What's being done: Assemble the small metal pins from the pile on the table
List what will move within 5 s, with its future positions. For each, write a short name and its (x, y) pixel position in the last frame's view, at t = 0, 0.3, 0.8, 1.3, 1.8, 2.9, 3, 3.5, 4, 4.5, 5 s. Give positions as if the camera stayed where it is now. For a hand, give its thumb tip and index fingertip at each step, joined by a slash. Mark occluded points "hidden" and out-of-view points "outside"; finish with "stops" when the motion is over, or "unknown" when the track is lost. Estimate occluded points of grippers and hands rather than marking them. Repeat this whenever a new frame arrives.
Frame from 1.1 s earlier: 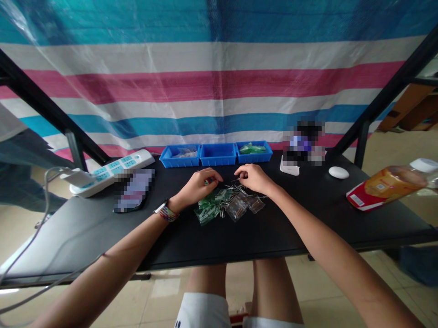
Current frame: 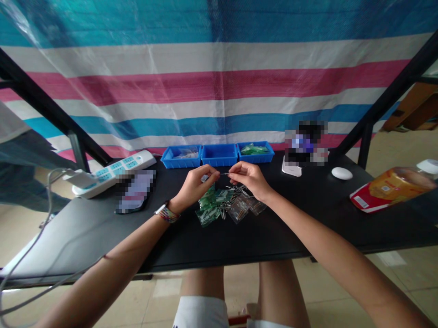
thin metal pin: (224, 174) (224, 175) (224, 174) (226, 160) hidden hidden hidden hidden hidden hidden hidden
right hand: (227, 175)/(231, 174) (226, 174)/(231, 175) (228, 172)/(232, 174) (229, 166)/(231, 162) (240, 177)/(236, 176) (227, 176)/(230, 174) (227, 177)/(231, 174) (227, 173)/(231, 175) (228, 175)/(233, 173) (236, 173)/(233, 173) (229, 187)/(224, 187)

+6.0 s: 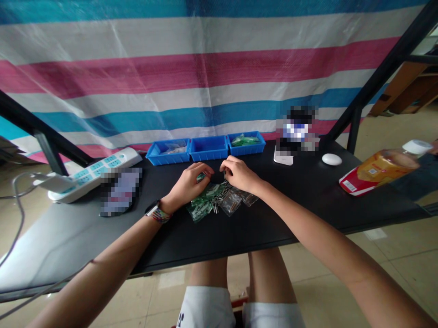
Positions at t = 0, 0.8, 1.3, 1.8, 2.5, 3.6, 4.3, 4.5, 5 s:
thin metal pin: (224, 174) (213, 170) (213, 166) (213, 168) (223, 147) hidden hidden hidden hidden
small clear parts bag: hidden hidden hidden hidden (189, 171) (212, 169) (167, 152) (172, 150) (172, 150)
small bag of green parts: hidden hidden hidden hidden (195, 185) (195, 185) (195, 185) (194, 182) (197, 172)
left hand: (210, 176)/(214, 176) (211, 171)/(210, 173) (207, 166)/(206, 175) (209, 170)/(207, 173) (196, 172)/(191, 171) (208, 170)/(211, 168) (167, 146)/(165, 153) (196, 176)/(199, 171) (199, 173)/(202, 169)
right hand: (228, 171)/(220, 174) (214, 170)/(216, 168) (217, 166)/(219, 166) (216, 164)/(219, 166) (225, 149)/(225, 147) (215, 166)/(215, 160) (216, 174)/(214, 171) (211, 191)/(209, 190) (214, 179)/(211, 178)

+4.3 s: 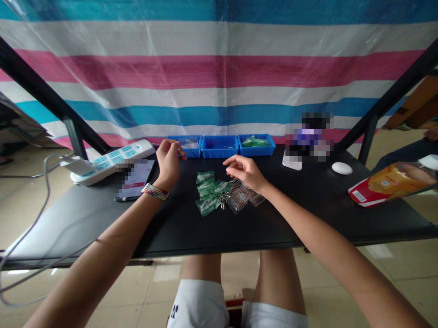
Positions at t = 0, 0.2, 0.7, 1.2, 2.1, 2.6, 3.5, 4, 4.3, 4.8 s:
small bag of green parts: (205, 178) (207, 176) (210, 167) (223, 162) (232, 151) (249, 142) (256, 141) stops
small bag of green parts: (206, 188) (206, 188) (206, 188) (206, 188) (206, 188) (206, 188) (214, 182) (222, 163) (221, 161) (227, 159)
left hand: (182, 140)/(179, 146) (207, 171)/(209, 166) (210, 169)/(212, 165) (218, 168)/(221, 158) (219, 163)/(220, 162) (218, 164)/(219, 165) (218, 191)/(225, 178) (218, 166)/(214, 174) (217, 160)/(219, 163) (218, 167)/(222, 150)
right hand: (226, 171)/(225, 168) (220, 186)/(218, 186) (224, 176)/(220, 174) (224, 165)/(229, 166) (237, 150)/(236, 153) (254, 145)/(251, 139) (249, 147)/(250, 136) (235, 160)/(229, 152) (229, 168)/(216, 153) (227, 158)/(228, 149)

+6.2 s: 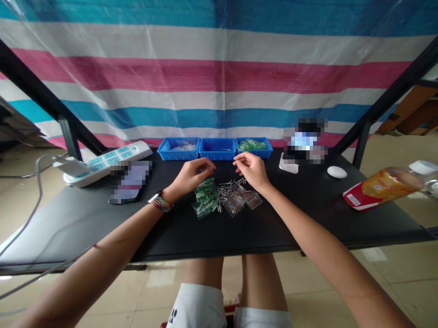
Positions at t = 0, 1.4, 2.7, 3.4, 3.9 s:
small bag of green parts: (206, 186) (206, 186) (207, 184) (216, 171) (215, 168)
left hand: (214, 171)/(216, 172) (218, 169)/(216, 173) (210, 188)/(217, 177) (214, 164)/(216, 164) (217, 172)/(218, 169)
right hand: (236, 162)/(235, 161) (223, 168)/(227, 170) (237, 161)/(233, 159) (219, 172)/(222, 164) (223, 163)/(222, 162)

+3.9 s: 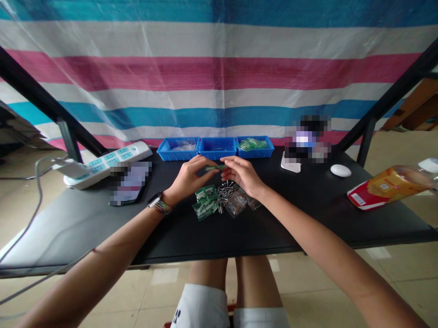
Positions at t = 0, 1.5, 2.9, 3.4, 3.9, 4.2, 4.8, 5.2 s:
small bag of green parts: (215, 169) (251, 144) (255, 140) (255, 140) (255, 140) (255, 140) hidden hidden
small bag of green parts: (206, 193) (206, 193) (212, 169) (218, 160) (220, 160) (224, 160) (251, 142) (253, 138)
left hand: (218, 172)/(218, 169) (214, 195)/(219, 184) (213, 167)/(207, 163) (207, 166)/(212, 153) (216, 166)/(208, 173) (215, 167)/(213, 173) (217, 189)/(218, 189) (215, 181)/(219, 182)
right hand: (223, 163)/(222, 161) (251, 154)/(252, 141) (219, 177)/(209, 167) (220, 162)/(222, 161) (224, 162)/(222, 161) (225, 160)/(225, 161) (248, 155)/(252, 143) (248, 152)/(251, 137)

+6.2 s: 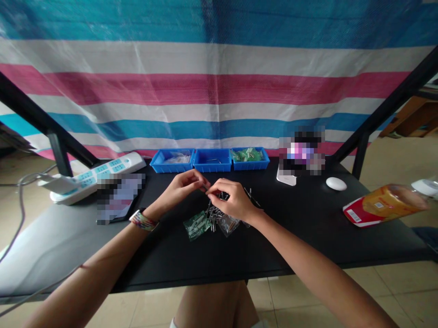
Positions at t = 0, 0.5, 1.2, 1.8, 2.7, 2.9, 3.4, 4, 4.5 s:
thin metal pin: (207, 191) (209, 190) (212, 184) (211, 186) (212, 184) (216, 157) hidden hidden hidden
left hand: (206, 183)/(203, 185) (211, 194)/(210, 191) (208, 185)/(205, 189) (209, 185)/(205, 195) (208, 182)/(206, 196) (206, 180)/(205, 194) (210, 198)/(216, 197) (213, 200)/(219, 201) (213, 198)/(217, 197)
right hand: (210, 195)/(209, 199) (213, 191)/(209, 189) (219, 184)/(220, 189) (215, 187)/(220, 187) (216, 183)/(221, 183) (224, 168)/(224, 161) (228, 191)/(219, 195) (230, 193)/(225, 195) (227, 187)/(227, 186)

